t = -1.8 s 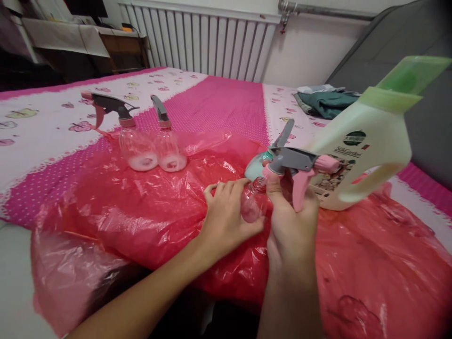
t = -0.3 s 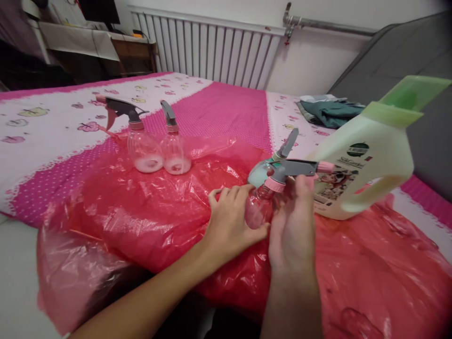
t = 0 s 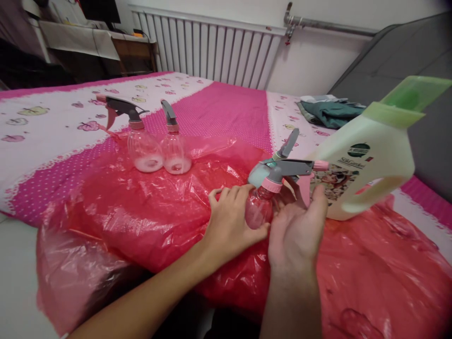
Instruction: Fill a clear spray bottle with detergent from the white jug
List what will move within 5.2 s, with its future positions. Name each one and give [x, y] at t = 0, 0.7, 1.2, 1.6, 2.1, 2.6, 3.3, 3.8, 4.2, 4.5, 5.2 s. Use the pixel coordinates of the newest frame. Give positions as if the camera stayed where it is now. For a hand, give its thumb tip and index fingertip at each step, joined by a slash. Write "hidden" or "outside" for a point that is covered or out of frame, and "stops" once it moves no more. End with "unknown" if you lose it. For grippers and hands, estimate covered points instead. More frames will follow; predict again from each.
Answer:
grey and pink trigger spray head: [292, 170] [292, 173] [291, 172] [290, 173] [285, 169] [289, 170] [286, 177] [282, 180] [272, 176] [273, 172] [278, 171]
right hand: [323, 180]/[290, 171] [310, 181]/[291, 176] [303, 182]/[293, 178] [305, 183]/[296, 180] [320, 181]/[302, 173] [339, 182]/[312, 179] [286, 177]/[283, 180] [279, 180]/[283, 177] [267, 184]/[295, 173] [259, 183]/[279, 165] [265, 178]/[274, 183]

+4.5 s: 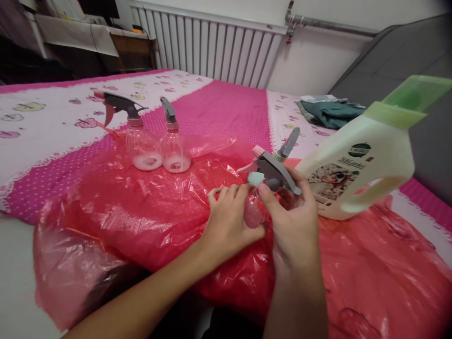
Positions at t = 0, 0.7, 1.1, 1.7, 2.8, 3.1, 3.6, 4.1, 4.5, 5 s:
grey and pink trigger spray head: [273, 171] [279, 171] [275, 169] [270, 170] [281, 171] [284, 165] [278, 166] [282, 171] [283, 174] [287, 170]
right hand: [259, 182]/[280, 164] [265, 177]/[274, 182] [274, 175]/[270, 179] [268, 179]/[266, 179] [261, 178]/[272, 178] [276, 174]/[279, 176] [272, 179]/[273, 174] [263, 178]/[295, 167] [262, 178]/[283, 167] [284, 174]/[298, 180]

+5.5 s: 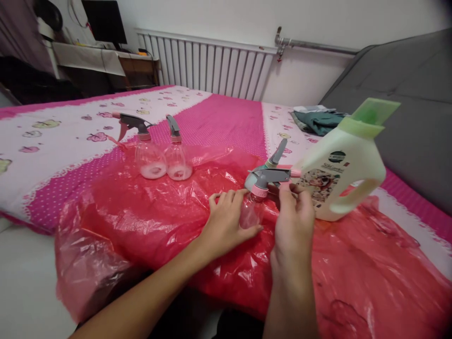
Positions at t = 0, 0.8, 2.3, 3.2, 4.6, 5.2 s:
clear pink spray bottle body: [251, 211] [245, 211] [238, 209] [244, 211] [250, 214] [253, 220]
grey and pink trigger spray head: [273, 176] [268, 180] [263, 173] [260, 180] [270, 179] [274, 178]
left hand: [258, 225]/[250, 196] [249, 224]/[243, 194] [244, 218]/[241, 189] [249, 225]/[250, 192] [263, 190]/[266, 183] [267, 194]/[266, 184]
right hand: [286, 178]/[282, 186] [284, 194]/[276, 193] [281, 190]/[264, 183] [273, 193]/[261, 190] [278, 198]/[267, 198] [296, 218]/[286, 204]

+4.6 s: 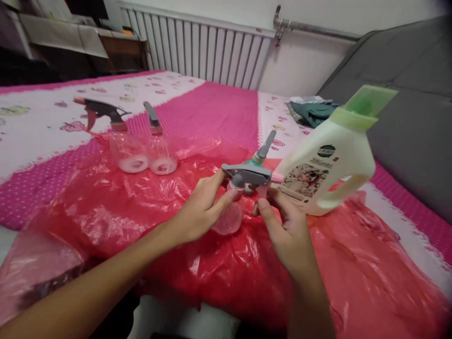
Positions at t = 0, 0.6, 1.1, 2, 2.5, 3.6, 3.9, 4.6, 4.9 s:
clear pink spray bottle body: [228, 216] [232, 221] [233, 221] [227, 218] [230, 219] [230, 223] [232, 225] [236, 216] [236, 213]
grey and pink trigger spray head: [251, 177] [255, 176] [256, 177] [255, 185] [258, 187] [253, 192] [253, 196] [262, 205] [262, 199]
left hand: [242, 189]/[247, 181] [246, 194]/[247, 182] [246, 196]/[247, 185] [242, 194]/[245, 190] [242, 194]/[247, 187] [249, 196]/[251, 190] [249, 209]/[252, 189] [247, 210]/[255, 198] [246, 216]/[254, 193]
right hand: [258, 198]/[248, 198] [276, 219]/[268, 203] [276, 214]/[267, 202] [261, 199]/[261, 194] [262, 204]/[269, 176] [250, 193]/[247, 185] [245, 202]/[245, 189] [241, 211]/[248, 195] [246, 206]/[250, 192]

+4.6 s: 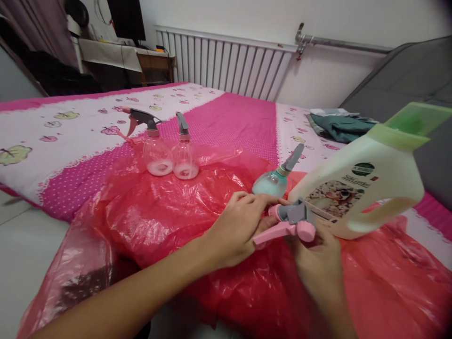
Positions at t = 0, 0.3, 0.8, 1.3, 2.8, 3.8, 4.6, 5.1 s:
clear pink spray bottle body: [265, 226] [265, 223] [267, 222] [267, 217] [264, 235] [259, 230] stops
grey and pink trigger spray head: [294, 218] [293, 212] [339, 204] [293, 205] [304, 201] [318, 196] [304, 196] [306, 198]
left hand: [278, 222]/[286, 210] [275, 227]/[285, 204] [279, 224]/[283, 203] [279, 225]/[283, 209] [285, 223]/[284, 212] stops
right hand: [270, 222]/[277, 206] [276, 217]/[278, 203] [311, 210]/[315, 199] [284, 212]/[287, 201] [293, 210]/[297, 202] [303, 211]/[306, 206] [291, 211]/[306, 214] [295, 211]/[308, 212]

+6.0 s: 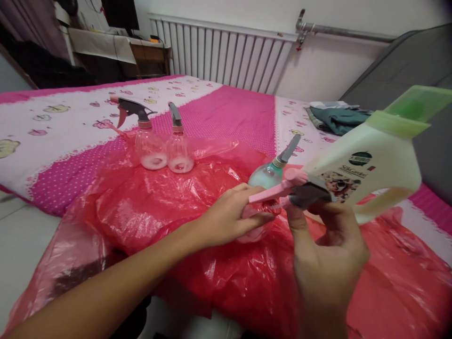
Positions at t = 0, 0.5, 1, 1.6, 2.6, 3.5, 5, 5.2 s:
grey and pink trigger spray head: [300, 187] [297, 191] [299, 192] [296, 193] [278, 198] [287, 189] [288, 188] [284, 187]
left hand: [280, 215]/[276, 208] [278, 214]/[273, 209] [276, 214]/[273, 204] [275, 211]/[272, 201] [272, 208]/[269, 199] [273, 211]/[270, 194] [271, 214]/[267, 201] [271, 215]/[268, 201]
right hand: [287, 202]/[301, 209] [284, 202]/[297, 211] [283, 203]/[295, 211] [282, 201]/[292, 207] [271, 203]/[283, 205] [275, 200]/[285, 206] stops

